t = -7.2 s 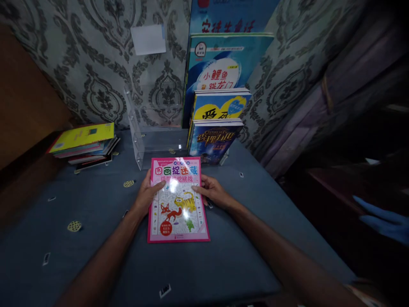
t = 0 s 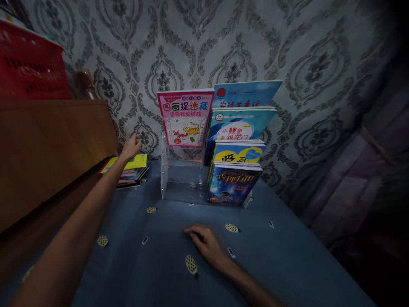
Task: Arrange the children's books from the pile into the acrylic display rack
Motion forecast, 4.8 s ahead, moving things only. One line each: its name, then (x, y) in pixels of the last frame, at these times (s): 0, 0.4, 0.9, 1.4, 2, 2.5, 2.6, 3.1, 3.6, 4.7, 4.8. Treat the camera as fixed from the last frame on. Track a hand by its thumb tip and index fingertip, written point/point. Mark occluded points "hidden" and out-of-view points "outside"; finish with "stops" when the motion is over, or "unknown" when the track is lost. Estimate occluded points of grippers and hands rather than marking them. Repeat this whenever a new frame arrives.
yellow math workbook: (127, 163) (127, 163) (124, 165) (125, 215) (160, 244) (182, 245) (183, 246) (182, 242) stops
left hand: (143, 142)/(142, 137) (143, 169)/(137, 164) (134, 172)/(135, 169) (114, 244)/(128, 227) (189, 287)/(196, 266) (181, 268)/(190, 251) (170, 248)/(177, 234) (163, 213)/(169, 208) (161, 208)/(164, 209) (154, 198)/(157, 194) (154, 199)/(156, 193)
right hand: (189, 232)/(182, 235) (189, 232)/(182, 234) (188, 231)/(182, 234) (188, 232)/(180, 234) (196, 229)/(186, 225) (196, 231)/(188, 224) (195, 230)/(188, 224) (195, 225)/(187, 220) (149, 274)/(144, 264) (155, 219)/(154, 212) (155, 219)/(155, 212)

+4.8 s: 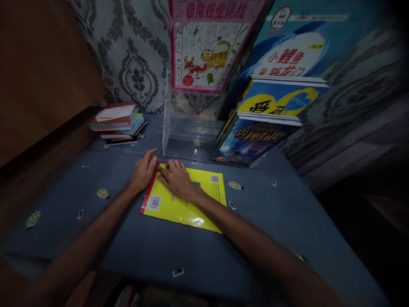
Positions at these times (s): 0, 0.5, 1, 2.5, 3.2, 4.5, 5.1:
yellow math workbook: (185, 195) (183, 195) (184, 195) (186, 193) (188, 196) (195, 208) (201, 205)
left hand: (156, 157)/(158, 151) (162, 164)/(162, 159) (164, 170)/(164, 168) (220, 195)/(225, 185) (225, 247)/(243, 235) (204, 235)/(216, 213) (206, 203)/(214, 194)
right hand: (158, 176)/(157, 169) (165, 177)/(168, 170) (219, 181)/(215, 176) (226, 180)/(216, 175) (226, 181)/(216, 176) (241, 221)/(232, 215) (240, 264)/(228, 248)

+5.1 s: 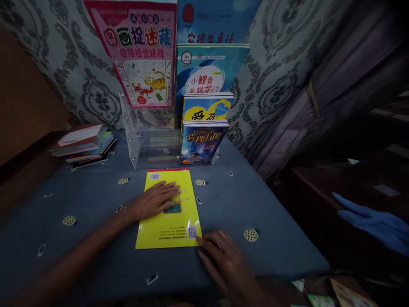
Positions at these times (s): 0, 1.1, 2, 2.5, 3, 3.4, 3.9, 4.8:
left hand: (174, 203)/(182, 194) (170, 188)/(174, 178) (177, 250)/(185, 210) (172, 199)/(175, 184) (169, 187)/(169, 175) (170, 188)/(167, 175) (169, 189)/(168, 176) (189, 180)/(187, 172)
right hand: (203, 250)/(192, 239) (180, 183)/(178, 173) (179, 182)/(178, 172) (180, 182)/(179, 172) (171, 184)/(168, 174) (186, 178)/(184, 170) (187, 179)/(185, 170) (189, 178)/(185, 173)

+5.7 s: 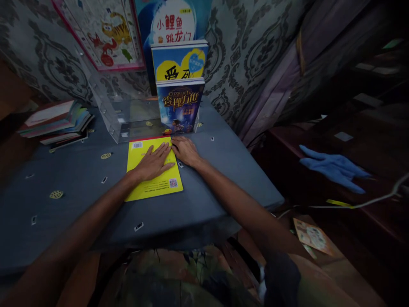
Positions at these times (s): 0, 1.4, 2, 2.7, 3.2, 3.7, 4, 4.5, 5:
yellow math workbook: (152, 167) (147, 202) (121, 159) (156, 177) stops
left hand: (173, 163)/(173, 148) (161, 235)/(179, 214) (150, 100)/(132, 109) (167, 164)/(169, 152) (149, 159)/(146, 148) (136, 159)/(134, 142) (136, 159)/(135, 141) (142, 158)/(143, 151) (165, 161)/(163, 147)
right hand: (172, 146)/(169, 143) (184, 183)/(167, 175) (173, 172)/(173, 181) (173, 179)/(178, 182) (176, 180)/(184, 186) (140, 162)/(132, 157) (138, 158)/(133, 153) (167, 147)/(162, 142) (169, 141)/(164, 137)

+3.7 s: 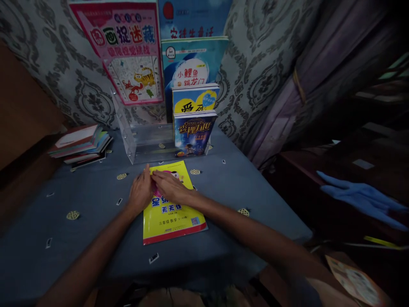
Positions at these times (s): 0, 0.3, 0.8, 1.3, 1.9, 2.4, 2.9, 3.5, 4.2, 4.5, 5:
left hand: (150, 181)/(149, 164) (150, 181)/(150, 163) (156, 180)/(156, 173) (179, 184)/(175, 169) (204, 258)/(217, 230) (204, 254)/(216, 231) (177, 202)/(179, 186) (194, 237)/(193, 214) (195, 241)/(195, 215) (196, 230)/(200, 211) (188, 172)/(189, 166)
right hand: (155, 185)/(147, 179) (152, 181)/(147, 174) (180, 170)/(175, 164) (182, 164)/(176, 159) (179, 170)/(176, 160) (180, 172)/(175, 164) (179, 175)/(175, 167) (180, 177)/(176, 170) (199, 233)/(192, 198) (200, 235)/(194, 193) (201, 236)/(192, 199)

